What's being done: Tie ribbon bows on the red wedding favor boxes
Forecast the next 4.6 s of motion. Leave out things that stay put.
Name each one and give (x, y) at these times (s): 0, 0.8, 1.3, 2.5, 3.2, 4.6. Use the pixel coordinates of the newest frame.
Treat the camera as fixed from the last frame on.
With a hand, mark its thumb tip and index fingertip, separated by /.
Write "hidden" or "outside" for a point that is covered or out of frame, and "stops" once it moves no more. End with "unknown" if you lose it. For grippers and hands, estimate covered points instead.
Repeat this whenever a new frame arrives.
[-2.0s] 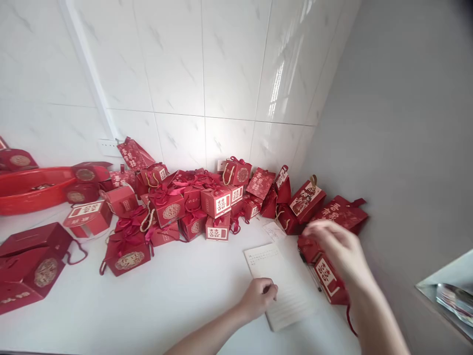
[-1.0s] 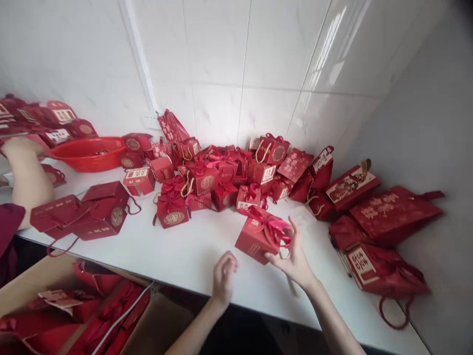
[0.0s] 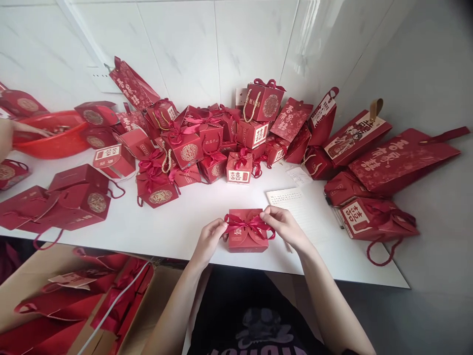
small red favor box with satin ribbon: (248, 231) (255, 226) (242, 240) (244, 227) (243, 228) (248, 230)
left hand: (226, 223)/(223, 236) (160, 178)/(175, 196) (190, 139)/(214, 166) (238, 215)/(242, 217) (237, 215)/(242, 216) (236, 219)/(241, 217)
right hand: (260, 213)/(266, 223) (321, 165)/(313, 175) (316, 152)/(297, 184) (254, 216)/(252, 218) (253, 217)/(250, 218) (256, 224)/(264, 219)

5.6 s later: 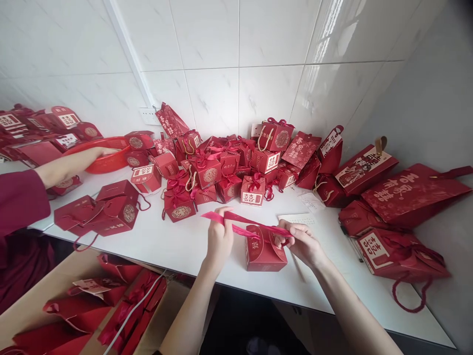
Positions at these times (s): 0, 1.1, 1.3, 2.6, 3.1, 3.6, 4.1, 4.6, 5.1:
small red favor box with satin ribbon: (265, 248) (255, 248) (252, 248) (253, 249) (253, 247) (252, 247) (251, 248) (249, 253) (248, 255)
left hand: (227, 216)/(234, 211) (205, 204)/(195, 225) (210, 195)/(200, 217) (235, 237)/(231, 238) (230, 231)/(230, 234) (201, 215)/(201, 217) (201, 210)/(202, 220) (230, 211)/(241, 200) (250, 191)/(255, 183)
right hand: (289, 229)/(293, 246) (334, 205)/(321, 204) (321, 206)/(316, 204) (271, 250)/(278, 251) (286, 228)/(298, 242) (321, 224)/(314, 232) (302, 214)/(294, 217) (271, 199)/(269, 189) (263, 195)/(261, 204)

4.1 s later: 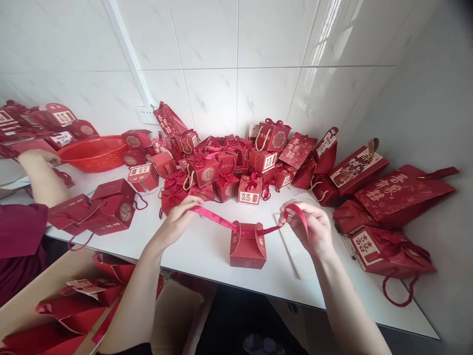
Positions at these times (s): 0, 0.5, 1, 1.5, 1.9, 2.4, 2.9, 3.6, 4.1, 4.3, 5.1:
left hand: (198, 208)/(199, 218) (227, 209)/(238, 198) (246, 190)/(252, 182) (258, 197)/(255, 200) (254, 186)/(253, 193) (255, 192)/(250, 195) (250, 200)/(256, 204) (212, 217)/(211, 216) (186, 244)/(182, 248) (192, 250)/(187, 252) (231, 238)/(222, 250)
right hand: (296, 212)/(289, 215) (266, 197)/(265, 187) (259, 193)/(257, 203) (253, 195)/(260, 202) (262, 183)/(260, 185) (250, 211)/(257, 204) (254, 204)/(251, 194) (279, 195)/(285, 186) (302, 222)/(309, 231) (300, 231)/(306, 235) (258, 243)/(263, 255)

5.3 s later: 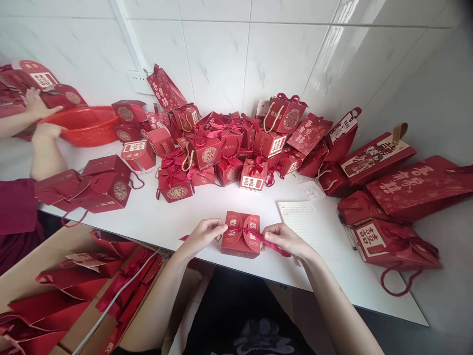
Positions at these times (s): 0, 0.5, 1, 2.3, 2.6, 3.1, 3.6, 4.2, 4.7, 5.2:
small red favor box with satin ribbon: (242, 235) (243, 235) (244, 236) (247, 247) (245, 242) stops
left hand: (229, 225)/(218, 238) (225, 228)/(214, 239) (220, 230)/(206, 243) (202, 194)/(206, 218) (236, 229)/(240, 232) (235, 234)/(238, 238) (240, 239)/(241, 241) stops
right hand: (260, 233)/(264, 246) (264, 228)/(271, 243) (271, 227)/(277, 241) (304, 215)/(299, 248) (253, 231)/(249, 233) (249, 234)/(248, 239) (253, 236)/(251, 243) (250, 234)/(247, 237) (250, 237)/(249, 242) (250, 236)/(248, 243)

